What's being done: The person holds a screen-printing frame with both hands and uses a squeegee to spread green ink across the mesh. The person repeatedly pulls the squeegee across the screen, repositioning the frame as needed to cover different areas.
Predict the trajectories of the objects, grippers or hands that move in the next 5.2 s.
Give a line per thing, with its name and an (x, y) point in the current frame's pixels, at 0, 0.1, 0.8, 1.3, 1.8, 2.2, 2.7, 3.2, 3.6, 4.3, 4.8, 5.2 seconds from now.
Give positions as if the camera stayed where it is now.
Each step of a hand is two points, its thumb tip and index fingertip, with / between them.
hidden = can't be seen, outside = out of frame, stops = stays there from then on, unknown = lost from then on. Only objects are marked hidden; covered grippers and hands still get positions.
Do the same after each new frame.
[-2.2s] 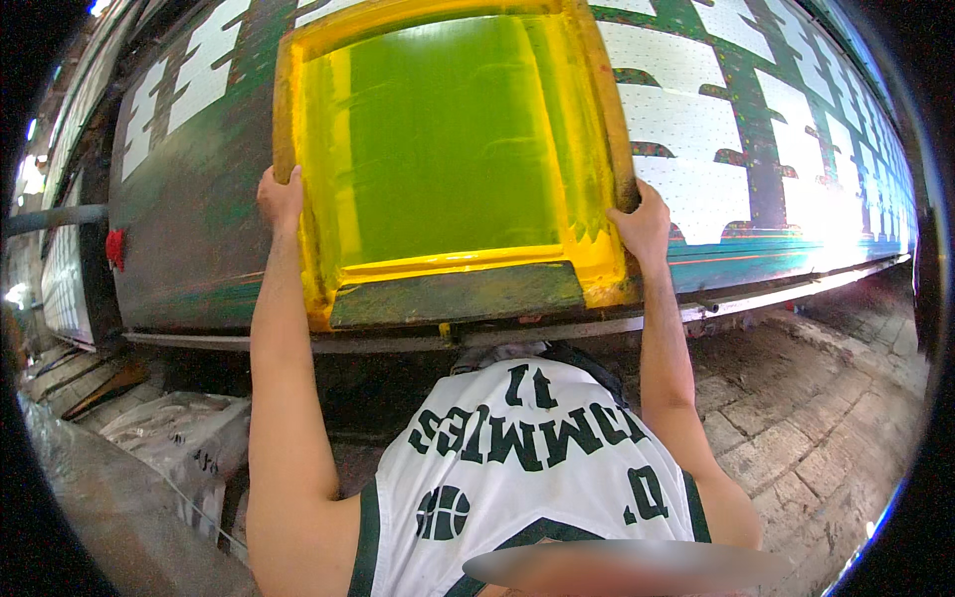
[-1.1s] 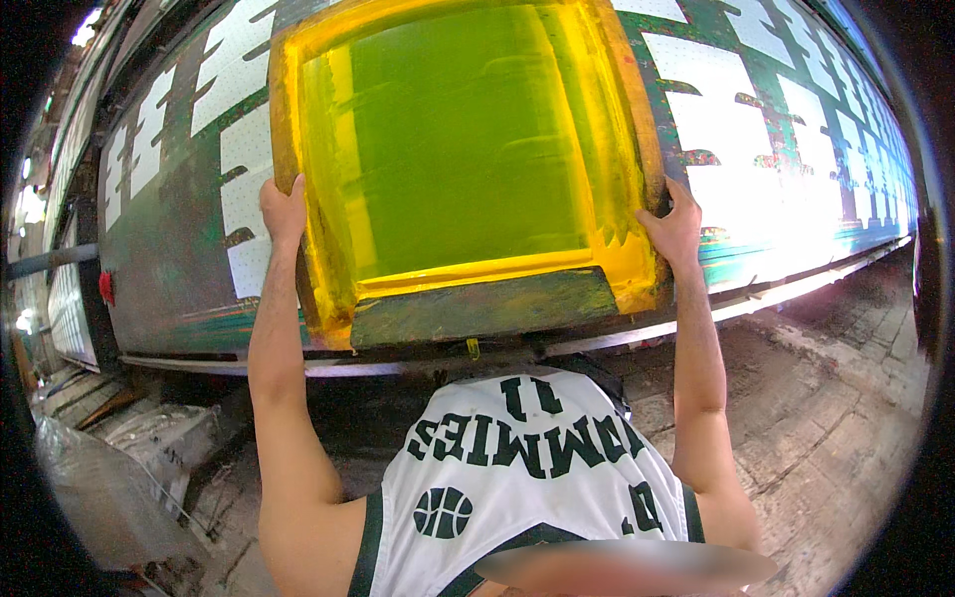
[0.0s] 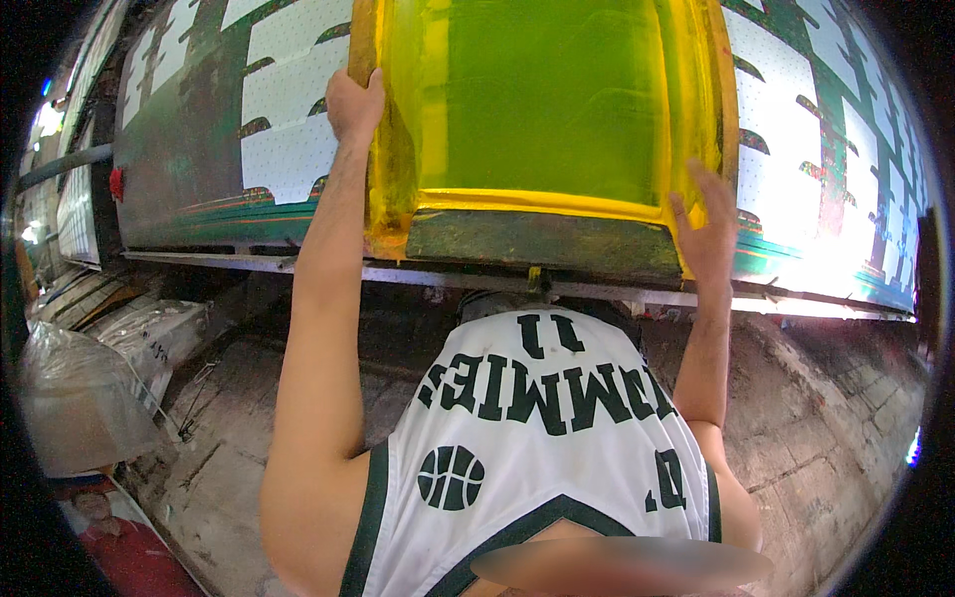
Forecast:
yellow wooden screen-printing frame with green mesh: (543, 97) (545, 96) (542, 76) (533, 77) (537, 82) (538, 84) (545, 93) (547, 90) (551, 89) (549, 96) (550, 86) (566, 82)
long dark wooden squeegee: (543, 243) (543, 243) (551, 180) outside outside outside (561, 18) (557, 204) (559, 209) (542, 231) (539, 243) (535, 250)
left hand: (379, 72)/(354, 76) (381, 68)/(356, 74) (387, 62)/(366, 70) (384, 66)/(362, 72) (376, 71)/(352, 75) (375, 73)/(351, 77) (376, 66)/(354, 74) (383, 57)/(358, 65) (385, 55)/(357, 62) (375, 60)/(351, 71) (370, 70)/(349, 75) (356, 73)/(340, 78)
right hand: (668, 201)/(684, 169) (604, 248)/(603, 209) (570, 198)/(553, 164) outside outside outside (567, 24)/(561, 15) (563, 215)/(554, 192) (570, 226)/(557, 200) (715, 195)/(740, 174) (708, 199)/(724, 177) (717, 207)/(738, 178)

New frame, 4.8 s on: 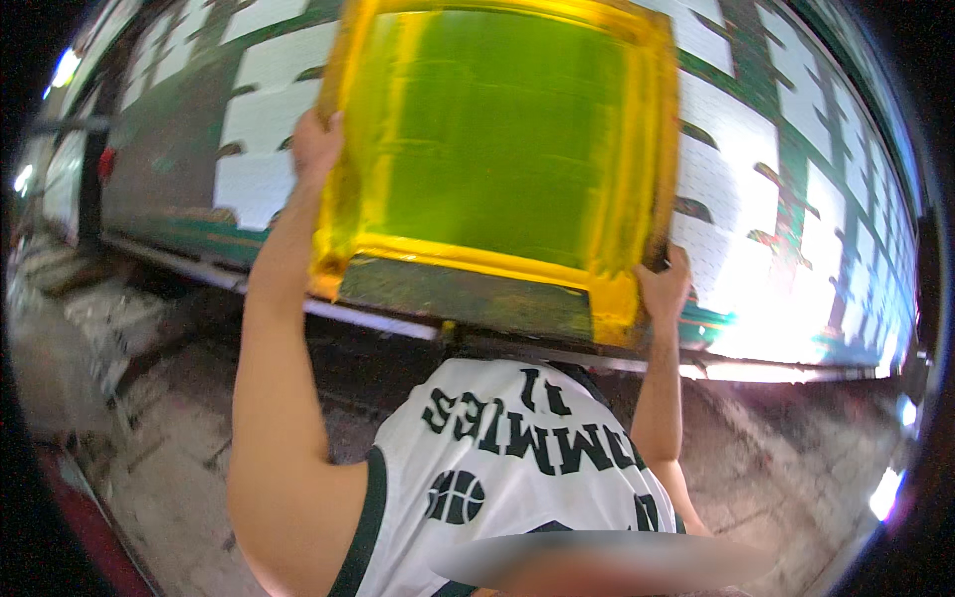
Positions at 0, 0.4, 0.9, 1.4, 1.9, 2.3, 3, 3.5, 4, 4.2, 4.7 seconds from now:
yellow wooden screen-printing frame with green mesh: (492, 149) (507, 147) (636, 167) (718, 213) (717, 212) (717, 218) (710, 211) (710, 205) (705, 202) stops
long dark wooden squeegee: (466, 297) (461, 303) (603, 311) (690, 333) (687, 331) (691, 333) (702, 320) (714, 219) (725, 91) (722, 115) (726, 73)
left hand: (338, 114)/(321, 115) (326, 116)/(313, 117) (438, 89)/(417, 87) (572, 132)/(544, 123) (576, 136)/(544, 126) (581, 138)/(547, 129) (609, 140)/(577, 135) (608, 141)/(579, 138) (599, 143)/(573, 139) stops
right hand: (641, 266)/(661, 245) (643, 275)/(670, 246) (740, 284)/(756, 263) (779, 304)/(788, 288) (777, 303)/(785, 287) (777, 300)/(793, 286) (713, 335)/(710, 309) (720, 234)/(719, 211) (729, 102)/(727, 95) (726, 123)/(725, 113) (733, 80)/(731, 75)

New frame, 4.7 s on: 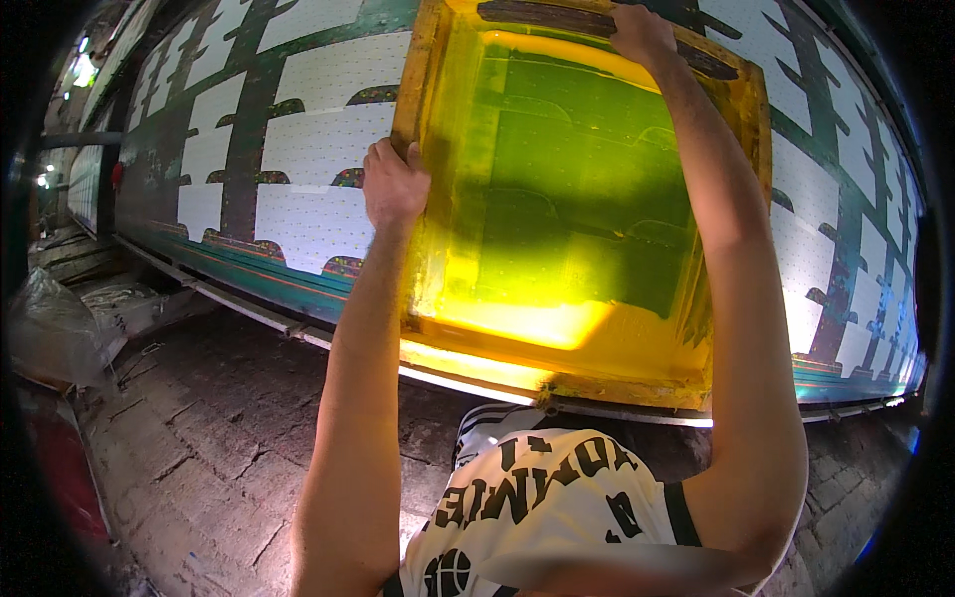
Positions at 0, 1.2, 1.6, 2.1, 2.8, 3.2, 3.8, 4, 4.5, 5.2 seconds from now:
yellow wooden screen-printing frame with green mesh: (579, 201) (587, 208) (583, 200) (591, 204) (602, 202) (718, 229) (783, 261) (782, 260) (784, 278) (781, 270)
long dark wooden squeegee: (612, 28) (580, 325) (568, 364) (562, 358) (553, 363) (678, 375) (748, 385) (745, 383) (753, 388) (762, 377)
left hand: (415, 147)/(391, 147) (424, 133)/(395, 134) (416, 132)/(387, 134) (405, 136)/(380, 138) (396, 138)/(371, 137) (526, 129)/(492, 123) (670, 189)/(641, 178) (669, 191)/(640, 179) (681, 199)/(651, 185) (705, 203)/(675, 191)
right hand: (622, 35)/(623, 30) (597, 345)/(589, 317) (571, 391)/(585, 352) (724, 299)/(752, 283) (738, 292)/(762, 269) (805, 309)/(819, 292) (826, 324)/(841, 306) (824, 323)/(840, 306) (817, 347)/(836, 324) (769, 387)/(766, 365)

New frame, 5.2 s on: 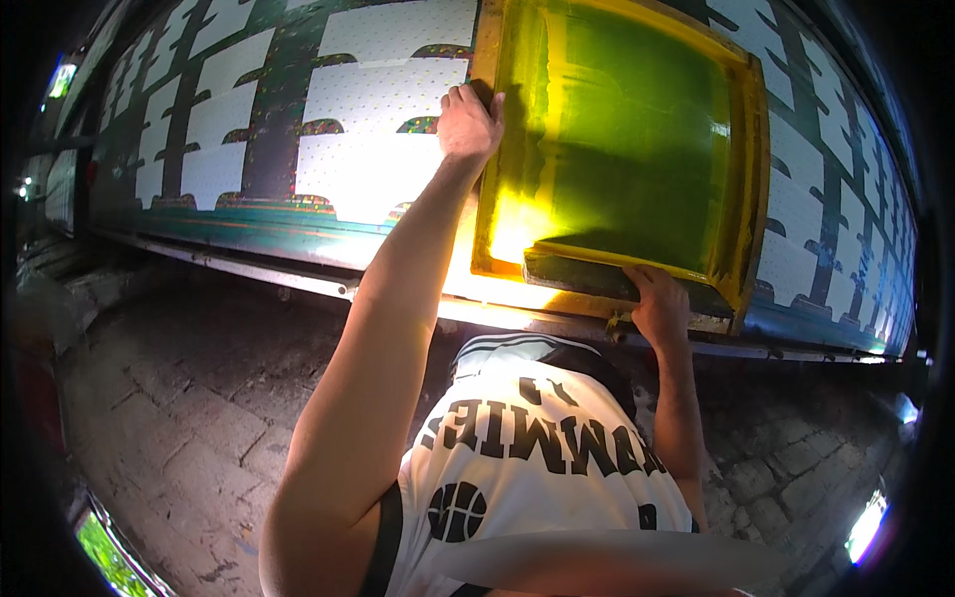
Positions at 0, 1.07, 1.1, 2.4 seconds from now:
long dark wooden squeegee: (630, 284) (645, 27) (644, 22) (627, 264)
right hand: (645, 297)/(631, 268) (655, 33)/(651, 27) (659, 32)/(655, 27) (637, 276)/(625, 249)

